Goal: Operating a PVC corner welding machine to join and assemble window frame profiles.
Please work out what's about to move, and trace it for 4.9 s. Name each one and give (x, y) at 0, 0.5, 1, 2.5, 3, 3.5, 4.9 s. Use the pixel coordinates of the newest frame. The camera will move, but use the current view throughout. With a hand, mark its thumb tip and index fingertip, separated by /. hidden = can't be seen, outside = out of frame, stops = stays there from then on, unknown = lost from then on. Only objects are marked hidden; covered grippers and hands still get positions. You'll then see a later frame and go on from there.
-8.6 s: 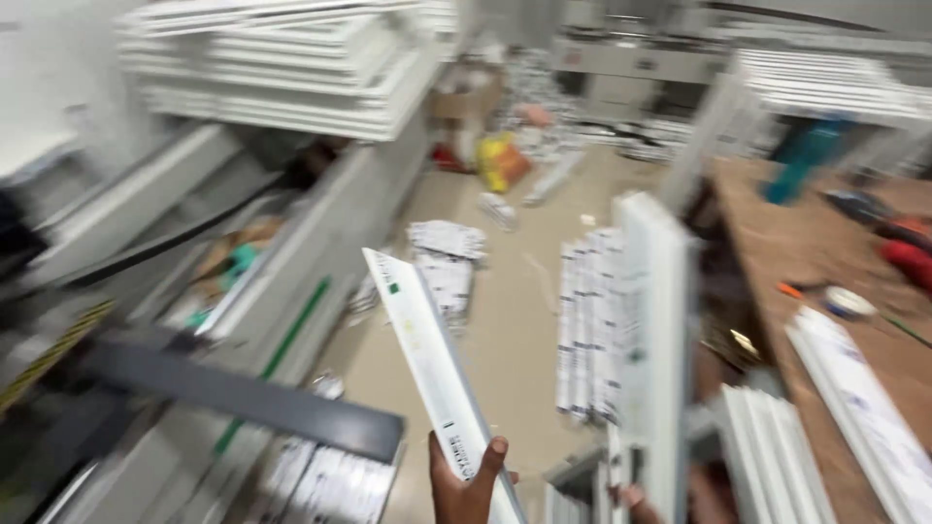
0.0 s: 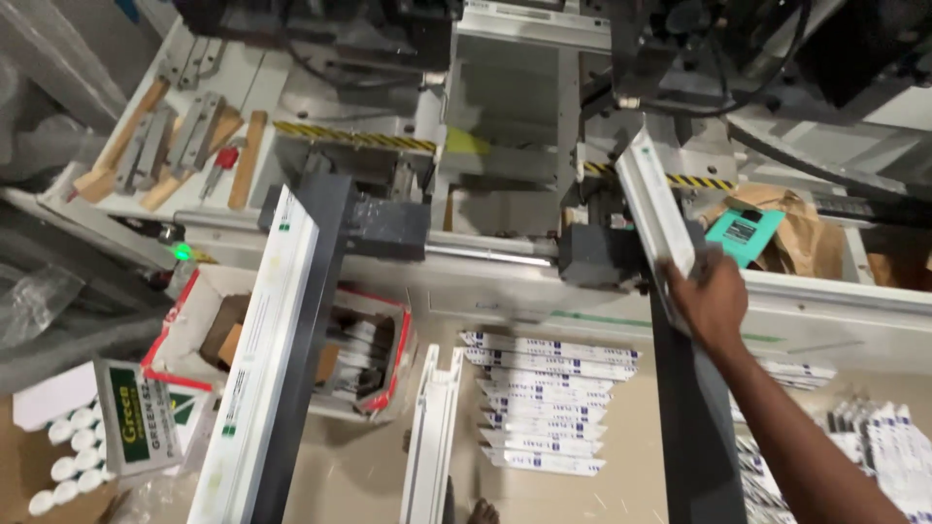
short white mitred PVC profile: (658, 226) (676, 165) (677, 170) (689, 174) (685, 182) (697, 196) (697, 196)
short white mitred PVC profile: hidden hidden (799, 333) hidden hidden (459, 350) (363, 143)
right hand: (662, 262)/(698, 261) (683, 207)/(697, 188) (679, 209)/(700, 200) (686, 205)/(718, 202) (680, 202)/(717, 203) (594, 278)/(601, 275) (430, 177)/(440, 146)

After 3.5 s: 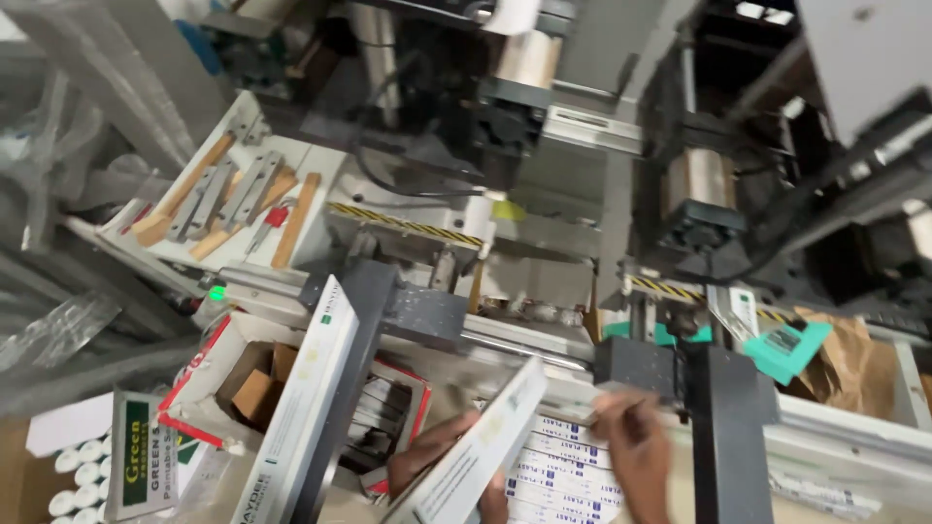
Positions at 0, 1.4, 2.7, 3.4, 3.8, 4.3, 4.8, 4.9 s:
short white mitred PVC profile: (469, 458) (402, 216) (386, 209) (384, 219) (382, 220) (387, 219) stops
left hand: (499, 484)/(448, 461) (404, 247)/(384, 230) (378, 236)/(374, 220) (375, 240)/(368, 215) (373, 242)/(365, 215) (382, 240)/(369, 215) (394, 243)/(375, 219) (397, 253)/(373, 222)
right hand: (616, 392)/(623, 388) (465, 278)/(478, 247) (440, 128)/outside (457, 128)/outside (464, 120)/outside (606, 359)/(652, 279) (693, 504)/(776, 493) (691, 501)/(775, 490)

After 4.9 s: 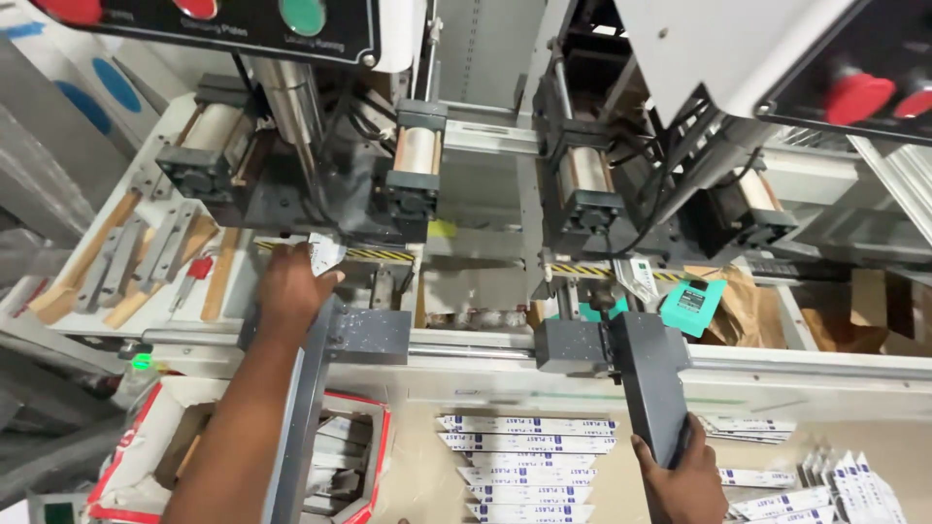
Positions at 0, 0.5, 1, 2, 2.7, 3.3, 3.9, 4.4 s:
long white mitred PVC profile: (287, 422) (259, 433) (257, 439) (251, 447) (251, 441) (256, 447) (255, 441) (265, 439)
left hand: (335, 277)/(306, 253) (322, 458)/(246, 395) (311, 463)/(250, 403) stops
right hand: (635, 443)/(697, 416) (632, 445)/(689, 418) (630, 446)/(688, 421) (632, 446)/(691, 422) (633, 447)/(690, 422) (631, 447)/(688, 422) (636, 451)/(720, 418) (633, 441)/(697, 411)

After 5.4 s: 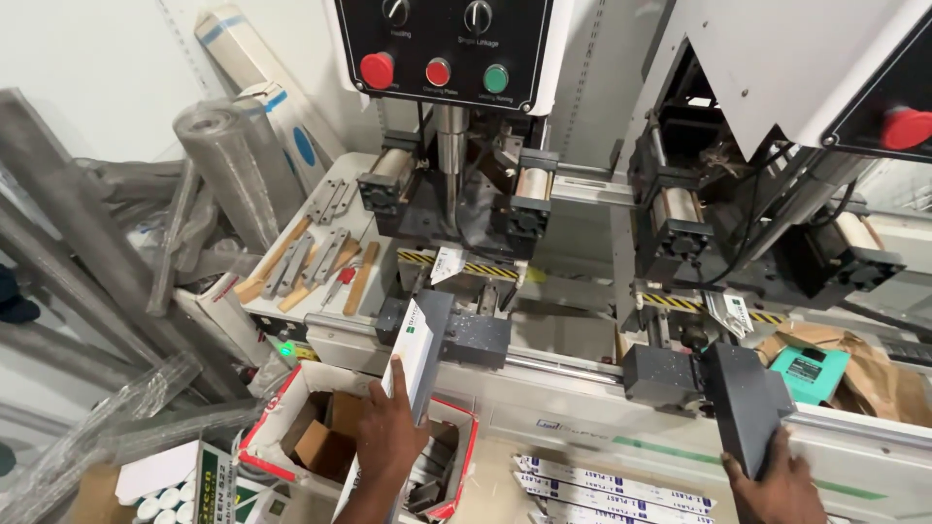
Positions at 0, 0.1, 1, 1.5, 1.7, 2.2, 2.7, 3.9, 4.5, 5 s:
long white mitred PVC profile: (389, 408) (391, 409) (395, 408) (390, 395) (390, 393) (393, 397) (392, 399) (393, 404) (396, 412) (569, 391)
left hand: (427, 419)/(391, 358) (425, 418)/(390, 358) (432, 422)/(392, 358) (420, 423)/(389, 359) (416, 422)/(386, 361) (424, 420)/(390, 359) (428, 418)/(391, 359) (432, 418)/(398, 355) (464, 408)/(500, 371) (645, 411)/(705, 383)
right hand: (730, 458)/(803, 422) (724, 459)/(801, 426) (733, 448)/(789, 455) (726, 448)/(784, 453) (723, 445)/(781, 452) (725, 445)/(780, 452) (725, 446)/(784, 454) (722, 453)/(790, 460) (721, 453)/(786, 463) (726, 456)/(797, 461)

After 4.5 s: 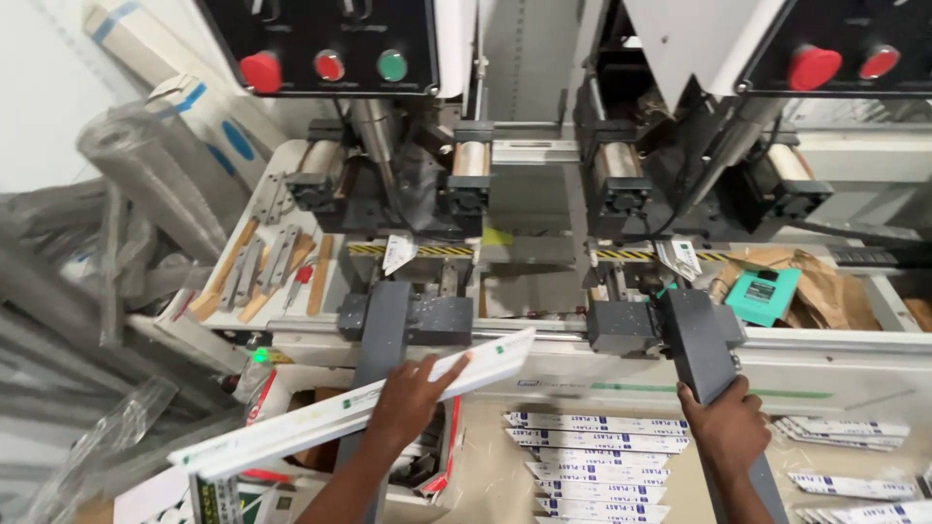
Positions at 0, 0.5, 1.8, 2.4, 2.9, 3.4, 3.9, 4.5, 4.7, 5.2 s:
long white mitred PVC profile: (364, 408) (530, 359) (550, 361) (543, 353) (553, 353) (557, 352) stops
left hand: (432, 391)/(461, 351) (604, 365)/(655, 332) (422, 389)/(412, 345) (406, 369)/(365, 351) (421, 377)/(382, 353) (422, 376)/(386, 355) (420, 374)/(387, 354) (418, 375)/(390, 356) (420, 375)/(393, 356) (416, 378)/(395, 363)
right hand: (679, 389)/(737, 389) (683, 392)/(746, 386) (680, 393)/(730, 358) (684, 398)/(696, 346) (686, 395)/(718, 357) stops

